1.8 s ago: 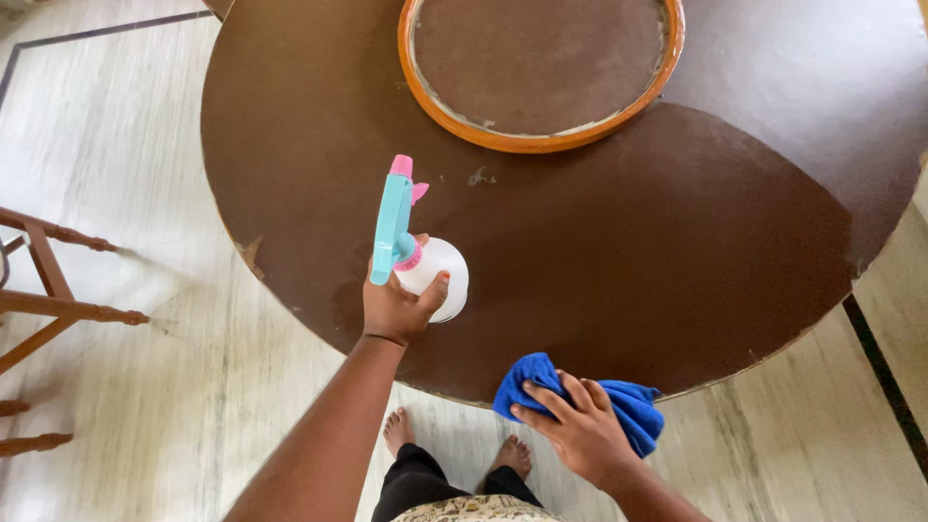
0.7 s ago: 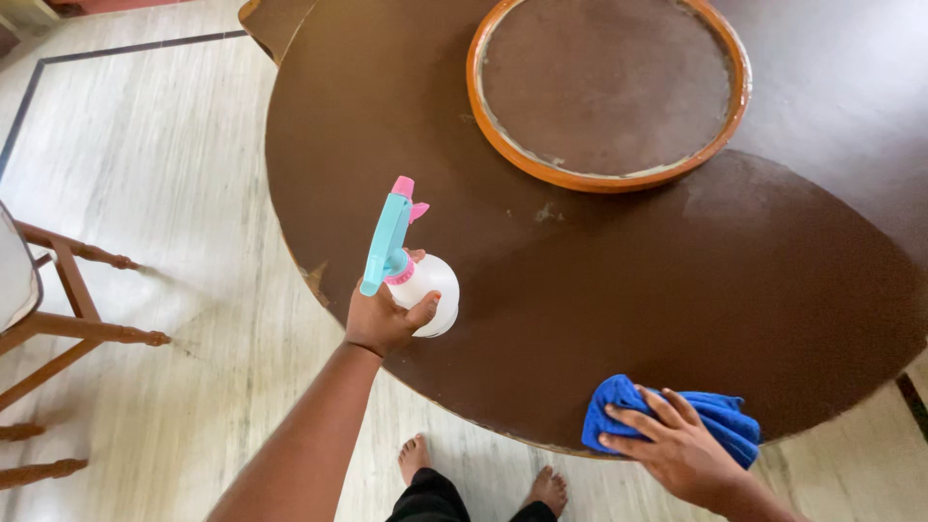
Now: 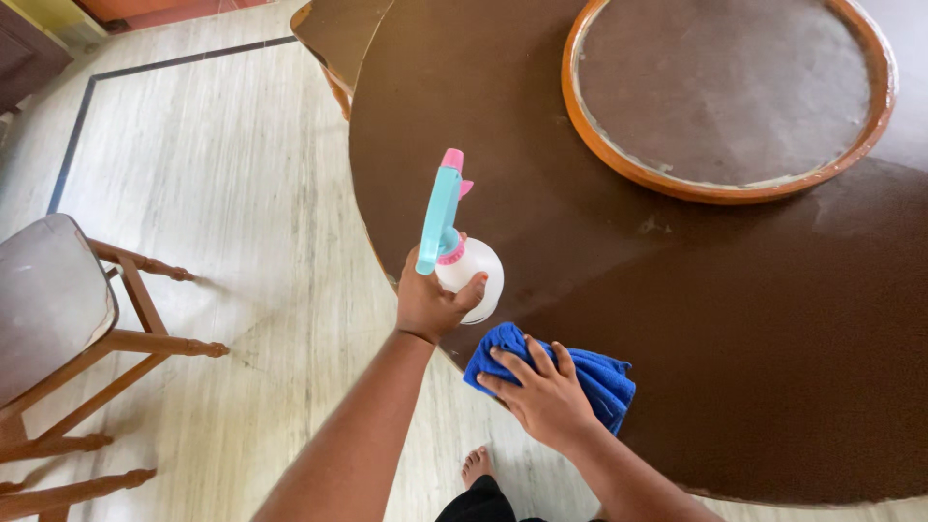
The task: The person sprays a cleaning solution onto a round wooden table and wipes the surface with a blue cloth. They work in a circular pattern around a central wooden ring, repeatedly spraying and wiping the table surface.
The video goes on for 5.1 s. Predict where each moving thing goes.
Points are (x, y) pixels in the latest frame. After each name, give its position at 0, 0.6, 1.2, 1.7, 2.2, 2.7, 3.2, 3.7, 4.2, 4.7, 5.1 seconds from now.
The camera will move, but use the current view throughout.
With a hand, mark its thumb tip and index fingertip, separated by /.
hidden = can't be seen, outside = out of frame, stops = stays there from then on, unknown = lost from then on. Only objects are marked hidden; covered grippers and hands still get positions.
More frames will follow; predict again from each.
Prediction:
white spray bottle with teal and pink trigger: (458, 254) (447, 246) (456, 239) (463, 232) (473, 215) (482, 203) (505, 182) (507, 180) (513, 174) (518, 176) (525, 181)
blue cloth: (551, 377) (659, 330) (705, 357) (572, 376) (633, 306) (767, 298) (670, 286) (851, 287) (844, 244) (729, 283) (610, 294)
left hand: (484, 279)/(454, 240) (471, 274)/(445, 233) (476, 265)/(452, 228) (484, 259)/(460, 220) (499, 242)/(474, 203) (509, 227)/(478, 191) (531, 206)/(498, 172) (535, 207)/(511, 167) (543, 200)/(514, 162) (546, 198)/(511, 165) (550, 209)/(525, 173)
right hand: (504, 399)/(478, 377) (620, 314)/(617, 283) (663, 331)/(667, 297) (519, 372)/(512, 338) (589, 292)/(583, 262) (734, 263)/(743, 233) (627, 273)/(621, 241) (824, 253)/(838, 224) (802, 214)/(824, 182) (687, 246)/(708, 215) (560, 287)/(556, 255)

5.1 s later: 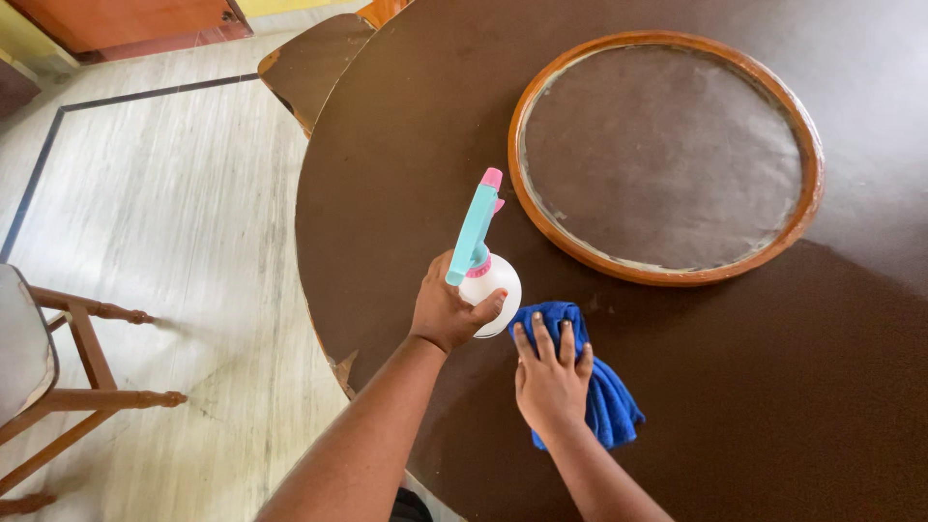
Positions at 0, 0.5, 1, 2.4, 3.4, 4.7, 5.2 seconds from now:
white spray bottle with teal and pink trigger: (481, 265) (432, 282) (420, 289) (425, 297) (483, 387) (593, 445) (626, 447)
blue cloth: (573, 371) (673, 359) (635, 360) (686, 405) outside outside (793, 506)
left hand: (506, 295)/(481, 255) (453, 314)/(443, 268) (431, 322)/(422, 272) (448, 325)/(423, 280) (495, 431)/(473, 373) (622, 472)/(596, 424) (659, 471)/(627, 425)
right hand: (523, 363)/(520, 328) (643, 325)/(649, 289) (603, 319)/(619, 289) (644, 379)/(638, 342) outside outside (738, 492)/(714, 457)

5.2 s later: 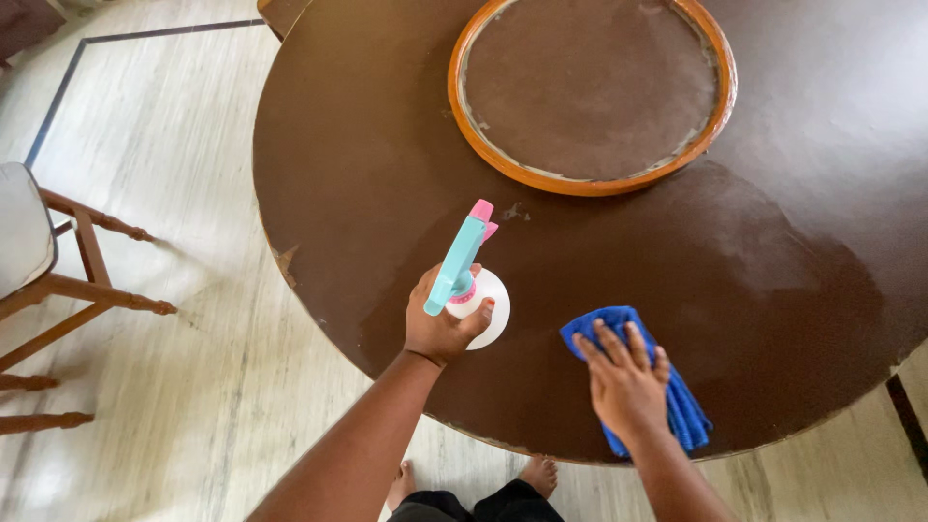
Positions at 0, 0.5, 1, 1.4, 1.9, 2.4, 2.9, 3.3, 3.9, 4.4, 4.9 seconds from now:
white spray bottle with teal and pink trigger: (467, 287) (463, 282) (470, 272) (497, 260) (505, 259) (539, 249) (574, 254) (629, 242) (701, 248) (788, 280) (729, 340)
blue cloth: (635, 377) (715, 358) (619, 412) (748, 439) (789, 400) (608, 406) (820, 382) (871, 343) (738, 349) (923, 316) outside
left hand: (489, 305)/(474, 273) (490, 298)/(463, 260) (495, 286)/(472, 252) (518, 282)/(501, 245) (527, 280)/(509, 241) (562, 272)/(545, 234) (603, 278)/(588, 244) (669, 243)/(605, 163) (730, 255)/(688, 172) (833, 287)/(859, 229) (816, 374)/(821, 353)
right hand: (594, 367)/(578, 336) (666, 339)/(661, 307) (578, 425)/(550, 396) (714, 424)/(699, 393) (757, 369)/(760, 334) (571, 401)/(556, 369) (787, 369)/(790, 328) (833, 321)/(839, 284) (695, 369)/(667, 335) (871, 303)/(870, 269) (921, 296)/(921, 263)

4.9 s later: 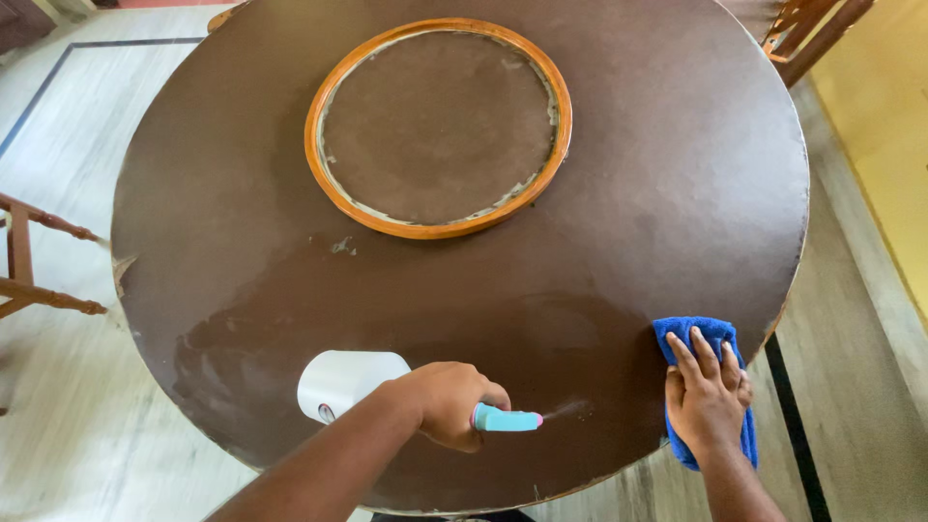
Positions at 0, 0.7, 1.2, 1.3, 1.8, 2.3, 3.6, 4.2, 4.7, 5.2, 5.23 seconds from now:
white spray bottle with teal and pink trigger: (399, 397) (361, 351) (391, 291) (389, 290) (372, 284) (362, 290) (358, 283) (352, 271) stops
blue cloth: (705, 389) (687, 375) (543, 412) (543, 422) (668, 375) (623, 323) (613, 294) (595, 277) (501, 301) (491, 308) (491, 301)
left hand: (466, 441)/(497, 420) (427, 339)/(447, 294) (413, 263)/(401, 202) (412, 268)/(402, 206) (387, 274)/(376, 209) (385, 279)/(368, 241) (380, 271)/(372, 272) (373, 256)/(361, 254) stops
right hand: (671, 370)/(673, 337) (642, 359)/(640, 325) (504, 433)/(476, 398) (509, 451)/(476, 419) (630, 375)/(611, 349) (584, 305)/(581, 272) (580, 276)/(572, 247) (559, 254)/(561, 226) (456, 302)/(447, 272) (449, 306)/(435, 279) (449, 301)/(436, 275)

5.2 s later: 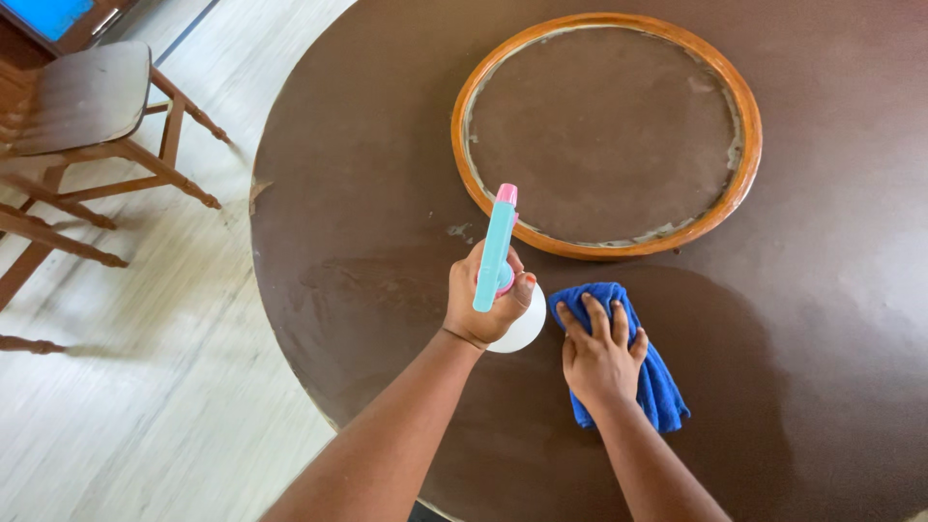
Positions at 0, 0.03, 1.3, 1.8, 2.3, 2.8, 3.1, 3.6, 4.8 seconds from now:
white spray bottle with teal and pink trigger: (505, 284) (504, 283) (477, 285) (373, 267) (378, 270) (373, 266) (367, 266) (356, 260) (357, 260)
blue cloth: (615, 357) (616, 349) (641, 337) (533, 328) (539, 401) (612, 421) (519, 404) (388, 431) (501, 473)
left hand: (537, 275)/(518, 266) (537, 274)/(517, 267) (502, 284)/(493, 277) (397, 263)/(391, 260) (401, 262)/(396, 258) (390, 263)/(392, 254) (389, 261)/(388, 252) (372, 254)/(380, 214) (380, 258)/(375, 246)
right hand: (568, 339)/(560, 305) (570, 333)/(562, 300) (608, 308)/(611, 276) (493, 311)/(488, 279) (503, 391)/(487, 357) (577, 388)/(584, 354) (480, 378)/(483, 344) (342, 443)/(327, 403) (459, 466)/(443, 429)

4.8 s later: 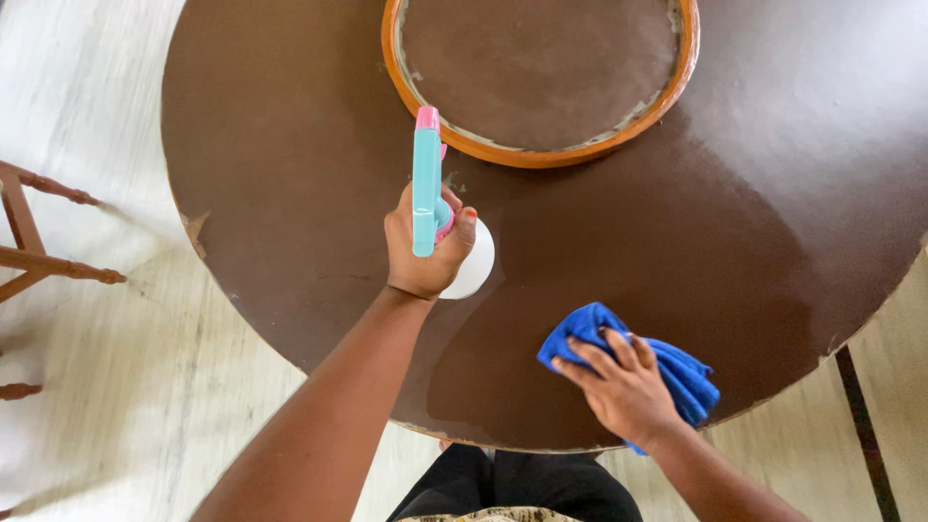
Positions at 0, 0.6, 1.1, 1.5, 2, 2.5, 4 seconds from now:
white spray bottle with teal and pink trigger: (445, 225) (423, 231) (319, 236) (286, 241) (268, 243) (347, 260) (670, 224)
blue cloth: (628, 371) (501, 399) (567, 260) (556, 238) (431, 381) (561, 294) (776, 274)
left hand: (478, 209)/(452, 204) (440, 208)/(434, 195) (332, 208)/(324, 214) (307, 216)/(295, 224) (289, 215)/(276, 226) (370, 235)/(358, 244) (694, 215)/(677, 218)
right hand: (583, 386)/(556, 361) (465, 428)/(429, 417) (523, 255)/(505, 230) (510, 228)/(498, 198) (396, 427)/(355, 393) (521, 289)/(506, 257) (732, 262)/(723, 230)

